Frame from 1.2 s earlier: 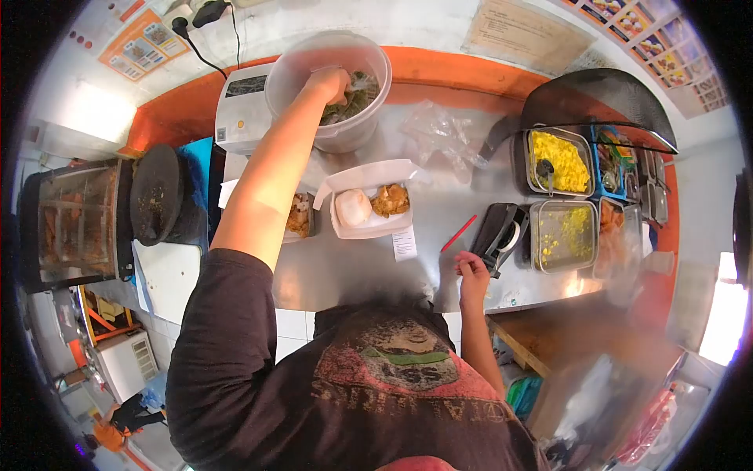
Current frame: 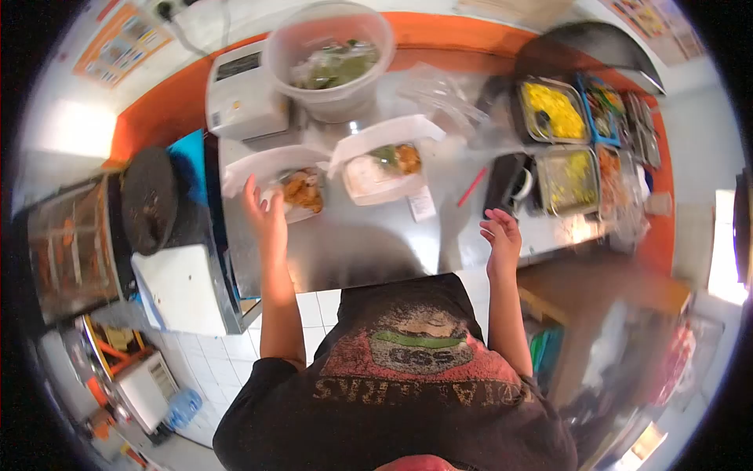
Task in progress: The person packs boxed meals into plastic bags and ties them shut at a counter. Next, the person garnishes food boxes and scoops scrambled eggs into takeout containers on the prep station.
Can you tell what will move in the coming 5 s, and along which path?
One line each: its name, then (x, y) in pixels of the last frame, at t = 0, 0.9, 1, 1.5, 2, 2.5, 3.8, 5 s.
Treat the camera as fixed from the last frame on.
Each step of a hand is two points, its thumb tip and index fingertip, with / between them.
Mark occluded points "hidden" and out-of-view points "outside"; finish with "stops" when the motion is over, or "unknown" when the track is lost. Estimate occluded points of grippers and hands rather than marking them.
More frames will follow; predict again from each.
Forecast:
small dark serving scoop: (542, 120) (562, 125) (557, 122) (561, 100) (539, 111) (560, 114) (465, 138) (537, 105)
portion of scrambled egg: hidden hidden hidden hidden hidden (547, 112) (408, 183) (408, 183)
left hand: (276, 194)/(256, 179) (685, 332)/(700, 322) (689, 323)/(702, 314) (563, 129)/(562, 117) (530, 123)/(524, 119) (545, 124)/(540, 114) (410, 231)/(408, 224) (538, 124)/(538, 122)
right hand: (492, 222)/(495, 211) (564, 133)/(564, 131) (559, 126)/(561, 127) (561, 118)/(561, 113) (541, 126)/(541, 127) (566, 120)/(559, 120) (485, 156)/(481, 154) (542, 114)/(542, 115)

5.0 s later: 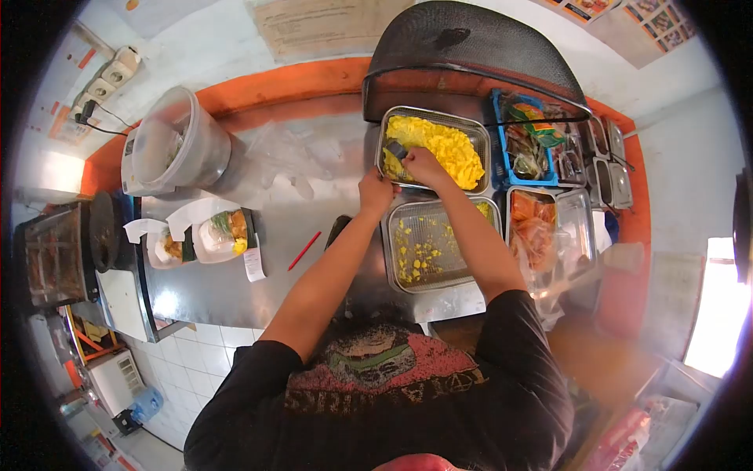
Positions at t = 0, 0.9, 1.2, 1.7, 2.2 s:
small dark serving scoop: (397, 150) (411, 168) (397, 168) (409, 159) (424, 154)
portion of scrambled egg: hidden hidden hidden (403, 157) (421, 147)
left hand: (386, 176)/(390, 173) (387, 181)/(394, 180) (388, 179)/(396, 181) (372, 190)/(373, 183) (282, 285)/(290, 275)
right hand: (404, 160)/(408, 160) (418, 176)/(423, 177) (401, 178)/(405, 179) (422, 165)/(424, 167) (443, 160)/(440, 162)

